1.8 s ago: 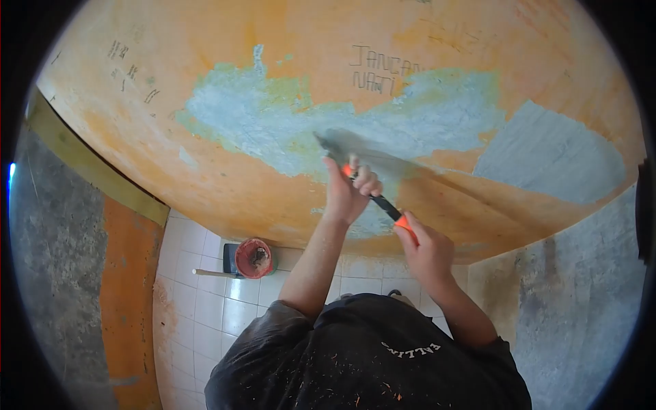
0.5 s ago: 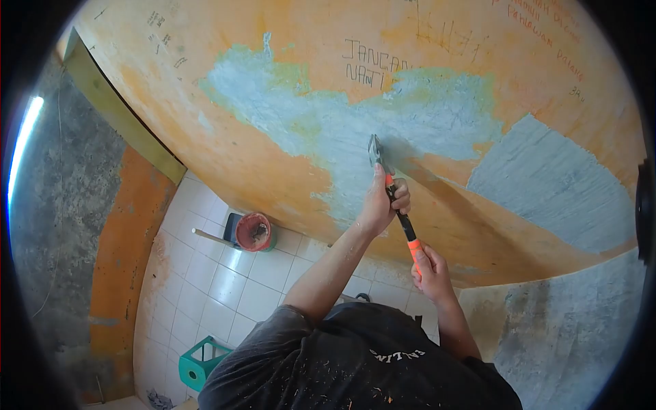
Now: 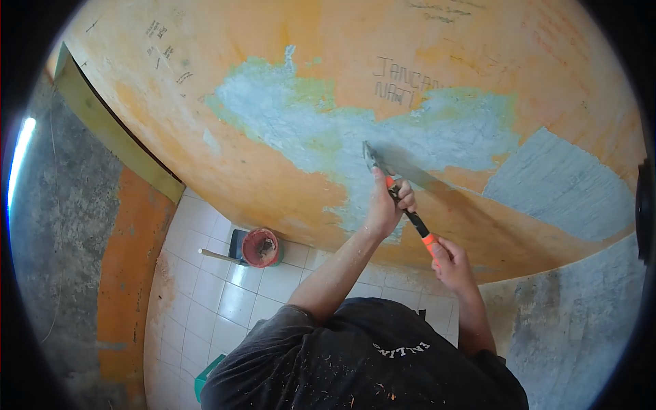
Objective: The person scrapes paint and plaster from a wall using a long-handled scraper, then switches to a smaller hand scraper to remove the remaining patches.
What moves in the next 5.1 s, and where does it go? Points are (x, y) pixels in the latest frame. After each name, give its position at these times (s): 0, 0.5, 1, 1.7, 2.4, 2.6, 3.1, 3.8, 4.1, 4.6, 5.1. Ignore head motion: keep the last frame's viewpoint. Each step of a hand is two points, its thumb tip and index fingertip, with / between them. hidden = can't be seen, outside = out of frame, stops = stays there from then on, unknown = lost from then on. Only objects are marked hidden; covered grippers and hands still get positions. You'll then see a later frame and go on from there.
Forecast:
long-handled orange and black scraper: (403, 206) (355, 190) (351, 189) (301, 178) (317, 181) (320, 182) (301, 175) (270, 169) (261, 166) (230, 163) (225, 162)
left hand: (372, 168)/(396, 174) (321, 156)/(352, 171) (316, 154)/(342, 157) (270, 147)/(293, 154) (286, 148)/(310, 157) (287, 150)/(311, 158) (270, 145)/(294, 153) (239, 144)/(261, 148) (230, 142)/(250, 146) (207, 139)/(224, 143) (203, 139)/(219, 145)
right hand: (431, 245)/(424, 240) (392, 231)/(388, 225) (382, 229)/(378, 225) (332, 212)/(336, 212) (350, 219)/(352, 219) (352, 218)/(352, 218) (334, 209)/(336, 208) (297, 197)/(304, 197) (284, 194)/(293, 195) (248, 186)/(261, 187) (243, 187)/(253, 189)

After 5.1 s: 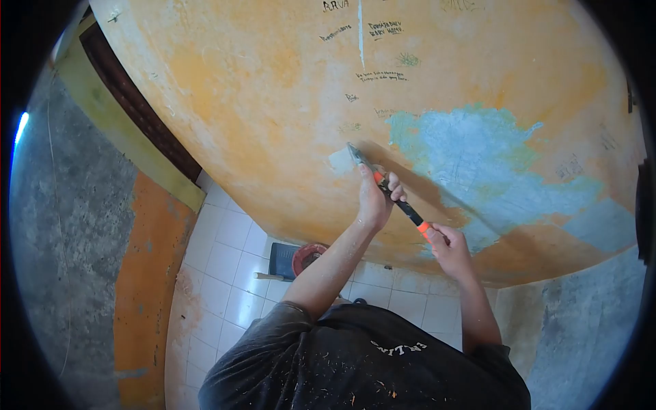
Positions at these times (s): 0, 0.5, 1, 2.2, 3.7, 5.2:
long-handled orange and black scraper: (397, 199) (357, 186) (344, 186) (294, 180) (205, 161) (185, 161)
left hand: (358, 163)/(386, 176) (318, 155)/(343, 161) (308, 155)/(333, 164) (262, 149)/(284, 159) (188, 142)/(202, 146) (172, 144)/(184, 147)
right hand: (429, 231)/(425, 230) (396, 216)/(396, 211) (381, 220)/(384, 217) (320, 210)/(329, 208) (217, 181)/(230, 179) (195, 181)/(203, 179)

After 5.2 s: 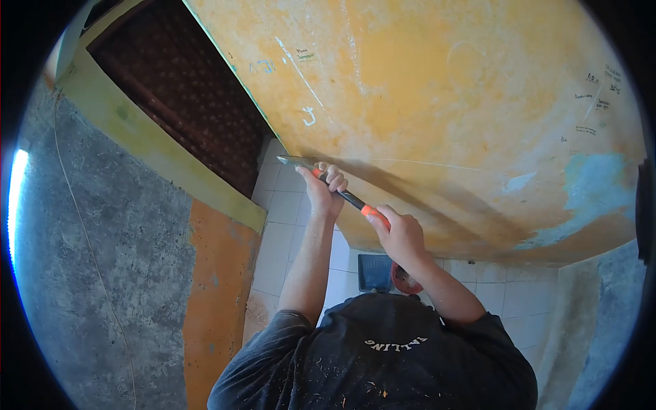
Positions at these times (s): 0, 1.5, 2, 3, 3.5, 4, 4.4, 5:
long-handled orange and black scraper: (339, 191) (328, 188) (394, 199) (474, 213) (508, 218) (533, 221) (544, 224) (535, 221)
left hand: (300, 166)/(326, 170) (284, 165)/(311, 167) (348, 169)/(378, 176) (433, 177)/(461, 187) (470, 183)/(496, 192) (501, 189)/(522, 198) (518, 194)/(537, 201) (511, 190)/(528, 198)
right hand: (375, 218)/(381, 213) (361, 212)/(371, 210) (426, 232)/(434, 225) (498, 248)/(504, 241) (525, 252)/(531, 243) (549, 252)/(553, 244) (557, 253)/(560, 246) (550, 248)/(551, 242)

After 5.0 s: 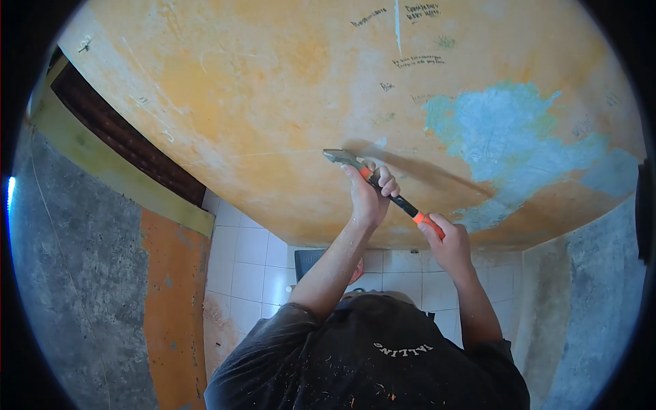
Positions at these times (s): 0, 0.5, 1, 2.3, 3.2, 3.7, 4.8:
long-handled orange and black scraper: (391, 195) (438, 191) (467, 190) (454, 186) (413, 180) (389, 181) (504, 261)
left hand: (343, 164)/(374, 169) (400, 159)/(427, 169) (436, 163)/(455, 170) (417, 159)/(438, 166) (363, 155)/(390, 155) (339, 157)/(365, 154) (494, 237)/(503, 246)
right hand: (423, 226)/(429, 220) (468, 224)/(467, 224) (494, 215)/(488, 218) (482, 211)/(480, 213) (449, 204)/(452, 202) (428, 204)/(432, 203) (510, 284)/(505, 284)

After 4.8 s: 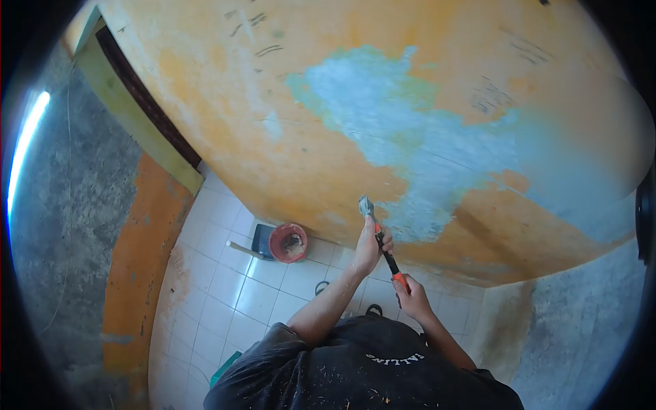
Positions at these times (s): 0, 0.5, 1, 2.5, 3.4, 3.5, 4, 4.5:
long-handled orange and black scraper: (385, 251) (426, 280) (491, 291) (515, 244) (516, 243) (517, 243) (532, 227) (522, 242)
left hand: (364, 214)/(380, 230) (426, 244)/(433, 260) (501, 257)/(505, 265) (529, 210)/(526, 226) (528, 209)/(527, 223) (529, 208)/(528, 222) (547, 190)/(544, 207) (533, 205)/(533, 221)
right hand: (394, 283)/(394, 284) (423, 311)/(422, 306) (480, 319)/(471, 316) (505, 263)/(496, 271) (507, 264)/(498, 273) (508, 263)/(499, 273) (517, 252)/(509, 259) (516, 268)/(504, 266)

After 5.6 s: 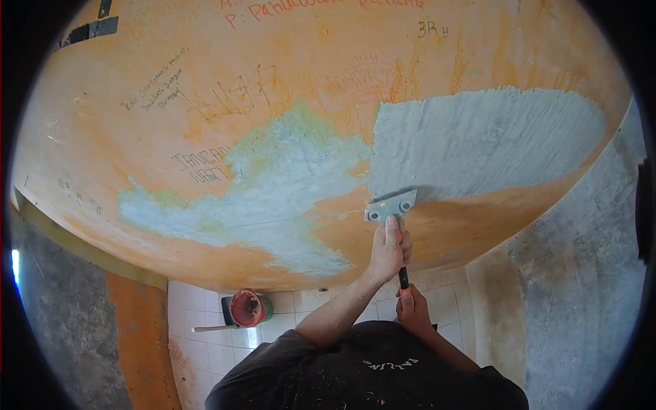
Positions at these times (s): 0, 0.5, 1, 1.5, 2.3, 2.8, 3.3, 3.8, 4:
long-handled orange and black scraper: (401, 260) (396, 249) (402, 250) (402, 245) (401, 233) (406, 275) (407, 267) (401, 267) (400, 266)
left hand: (389, 214)/(401, 233) (389, 184)/(398, 215) (392, 170)/(405, 202) (394, 159)/(408, 192) (402, 134)/(415, 167) (401, 223)/(411, 242) (392, 225)/(405, 239) (390, 223)/(401, 239) (390, 222)/(399, 239)
right hand: (404, 292)/(398, 299) (399, 288)/(390, 300) (409, 292)/(394, 305) (406, 290)/(390, 302) (405, 282)/(382, 296) (414, 309)/(397, 308) (416, 298)/(407, 300) (405, 296)/(401, 301) (404, 297)/(400, 302)

